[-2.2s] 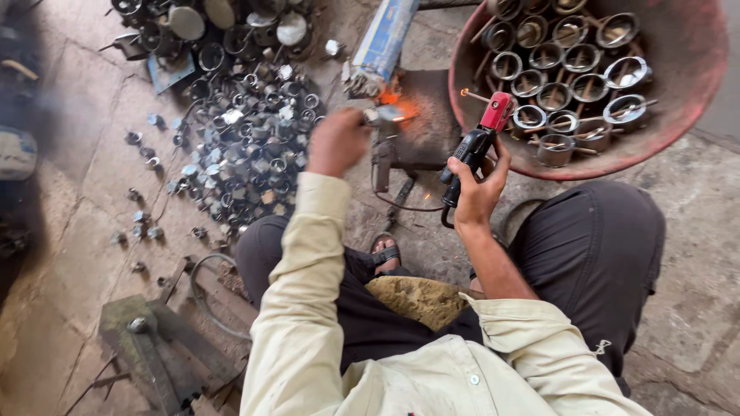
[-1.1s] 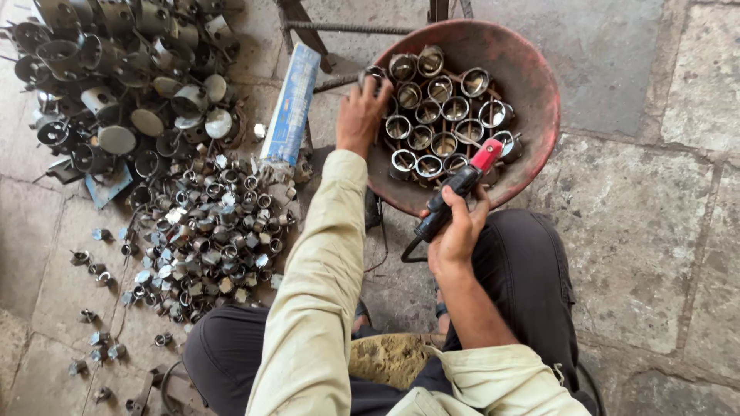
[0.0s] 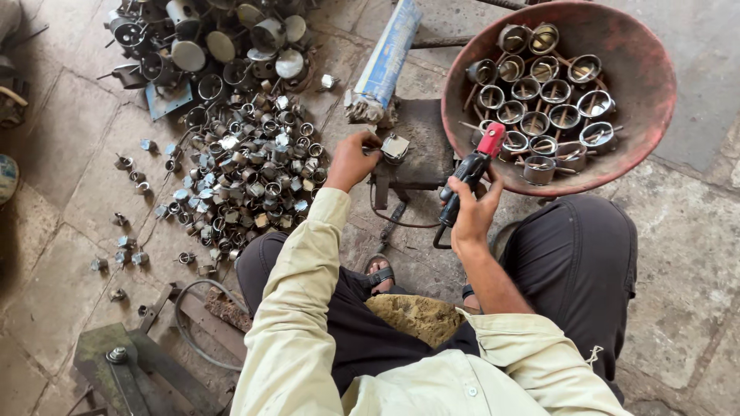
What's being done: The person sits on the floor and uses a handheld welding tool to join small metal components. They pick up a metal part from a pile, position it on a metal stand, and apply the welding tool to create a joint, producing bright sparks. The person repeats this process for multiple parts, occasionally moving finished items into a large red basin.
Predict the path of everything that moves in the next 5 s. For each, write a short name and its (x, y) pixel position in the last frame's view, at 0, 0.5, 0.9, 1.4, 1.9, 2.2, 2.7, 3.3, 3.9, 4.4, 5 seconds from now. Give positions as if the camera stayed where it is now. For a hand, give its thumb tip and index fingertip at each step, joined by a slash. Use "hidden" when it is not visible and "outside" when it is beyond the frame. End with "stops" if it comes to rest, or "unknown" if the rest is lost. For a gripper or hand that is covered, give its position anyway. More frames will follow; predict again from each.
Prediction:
red and black electrode holder: (472, 170) (440, 178) (433, 179) (429, 178) (425, 175) (429, 174) (431, 173) (434, 171) (430, 172) stops
right hand: (452, 180)/(479, 164) (419, 196)/(452, 168) (411, 198)/(448, 170) (407, 199)/(442, 170) stops

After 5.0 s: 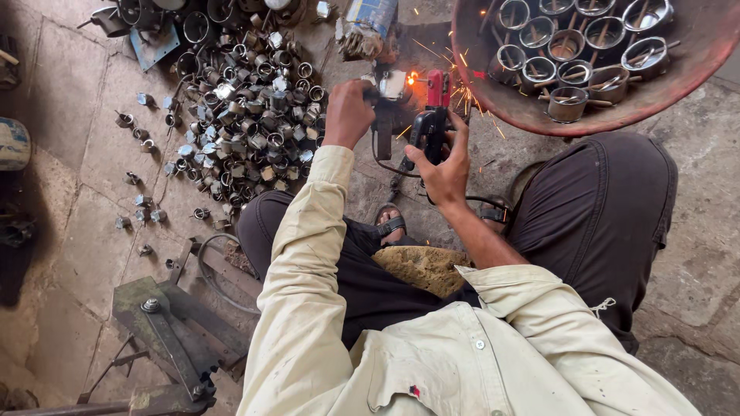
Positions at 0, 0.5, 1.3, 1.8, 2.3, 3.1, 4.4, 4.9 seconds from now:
red and black electrode holder: (431, 120) (429, 120) (464, 107) (531, 101) (615, 95) (563, 102) (439, 128) (430, 121)
small metal cup with rod: (392, 84) (392, 85) (396, 85) (245, 69) hidden hidden hidden hidden
small metal cup with rod: (508, 62) (508, 62) (508, 62) (508, 62) (521, 52) (426, 56) (398, 93) (393, 88)
left hand: (368, 100)/(373, 89) (369, 99)/(376, 96) (375, 98)/(379, 92) (213, 84)/(225, 81) (492, 84)/(521, 57) (415, 65)/(416, 54) (368, 100)/(372, 93) (363, 104)/(372, 98)
right hand: (409, 150)/(449, 112) (407, 147)/(447, 110) (440, 128)/(483, 101) (521, 104)/(546, 91) (638, 94)/(610, 90) (571, 95)/(563, 94) (416, 153)/(454, 121) (406, 150)/(445, 109)

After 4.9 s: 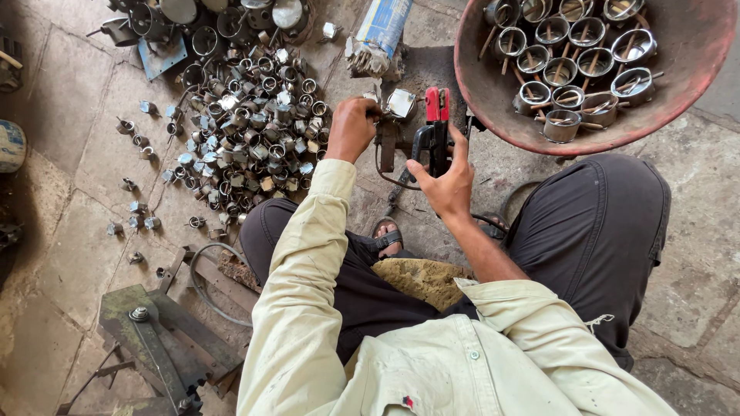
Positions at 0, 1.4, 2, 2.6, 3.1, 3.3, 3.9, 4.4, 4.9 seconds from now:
red and black electrode holder: (434, 135) (434, 134) (435, 132) (434, 134) (438, 134) (448, 126) (438, 129) (433, 132) (438, 129)
right hand: (411, 162)/(449, 124) (414, 158)/(449, 122) (414, 159)/(451, 123) (410, 161)/(447, 123) (414, 159)/(447, 123) (424, 154)/(465, 119) (415, 158)/(454, 122) (410, 160)/(449, 123) (415, 158)/(455, 121)

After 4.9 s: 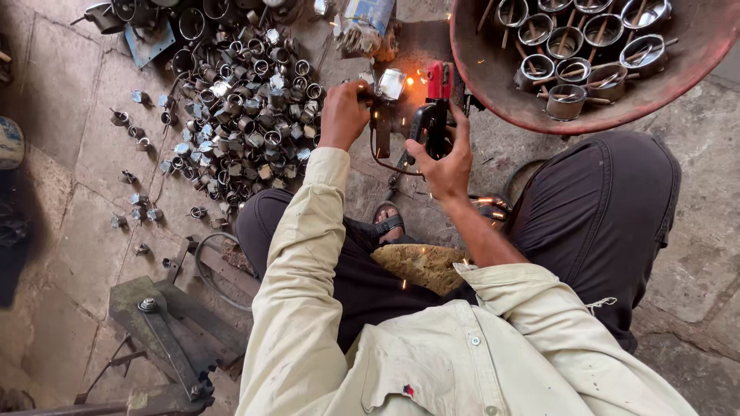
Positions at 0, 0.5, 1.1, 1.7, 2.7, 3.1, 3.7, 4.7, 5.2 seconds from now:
red and black electrode holder: (432, 112) (426, 115) (427, 116) (429, 116) (513, 101) (515, 99) (590, 89) (562, 95) (553, 97)
small metal cup with rod: hidden hidden hidden hidden outside outside outside outside (399, 75)
left hand: (363, 98)/(368, 91) (366, 96)/(371, 93) (363, 100)/(372, 95) (364, 99)/(369, 92) (374, 104)/(372, 96) (366, 99)/(368, 86) (298, 73)/(283, 34) (497, 1)/outside (381, 66)/(367, 51)
right hand: (409, 144)/(450, 103) (404, 145)/(442, 105) (404, 146)/(442, 106) (407, 145)/(446, 106) (499, 109)/(532, 88) (501, 108)/(531, 92) (584, 93)/(599, 81) (558, 87)/(569, 85) (544, 90)/(564, 90)

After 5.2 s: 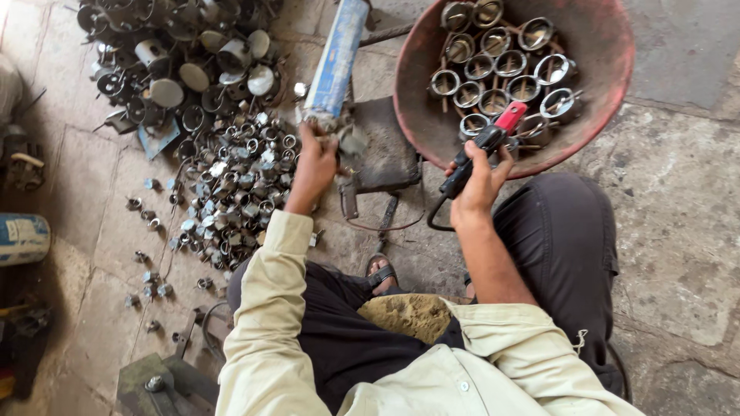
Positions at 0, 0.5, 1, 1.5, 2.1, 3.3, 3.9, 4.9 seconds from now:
red and black electrode holder: (483, 148) (477, 154) (409, 173) (384, 179) stops
small metal cup with rod: (350, 143) (355, 157) (355, 158) (354, 156) hidden (355, 153) stops
left hand: (335, 137)/(321, 126) (337, 166)/(338, 160) stops
right hand: (471, 145)/(495, 140) (461, 153)/(490, 143) (392, 195)/(426, 162) (373, 207)/(397, 170) (366, 208)/(389, 167) stops

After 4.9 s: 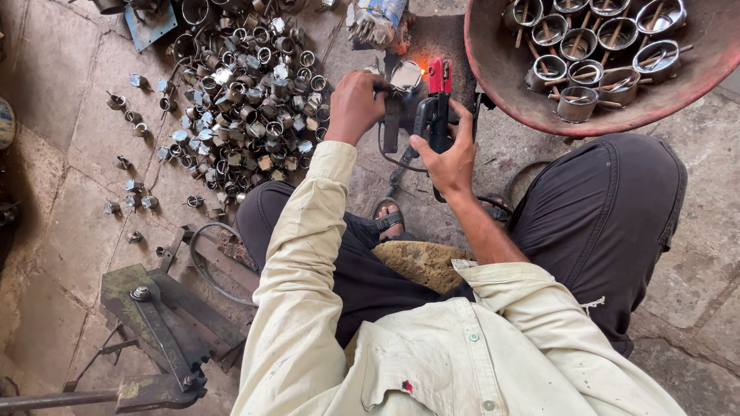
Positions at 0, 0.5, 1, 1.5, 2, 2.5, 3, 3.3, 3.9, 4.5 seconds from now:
red and black electrode holder: (435, 109) (435, 110) (438, 108) (434, 109) (433, 111) (459, 110) (463, 112) (484, 106) (662, 92) (703, 100)
small metal cup with rod: (405, 76) (404, 78) (404, 78) (405, 77) (405, 78) (405, 79) (406, 76) (380, 91) hidden hidden
left hand: (383, 95)/(386, 90) (385, 94)/(385, 91) (382, 94)/(384, 87) (382, 94)/(384, 88) (383, 95)/(385, 90) (385, 96)/(384, 88) (388, 96)/(386, 85) (368, 97)/(358, 95) (496, 96)/(525, 78) (563, 111)/(592, 67)
right hand: (414, 139)/(452, 100) (411, 141)/(446, 100) (416, 137)/(454, 98) (414, 139)/(451, 100) (413, 139)/(448, 101) (455, 124)/(466, 100) (463, 120)/(462, 102) (483, 113)/(473, 108) (653, 95)/(639, 94) (706, 100)/(697, 87)

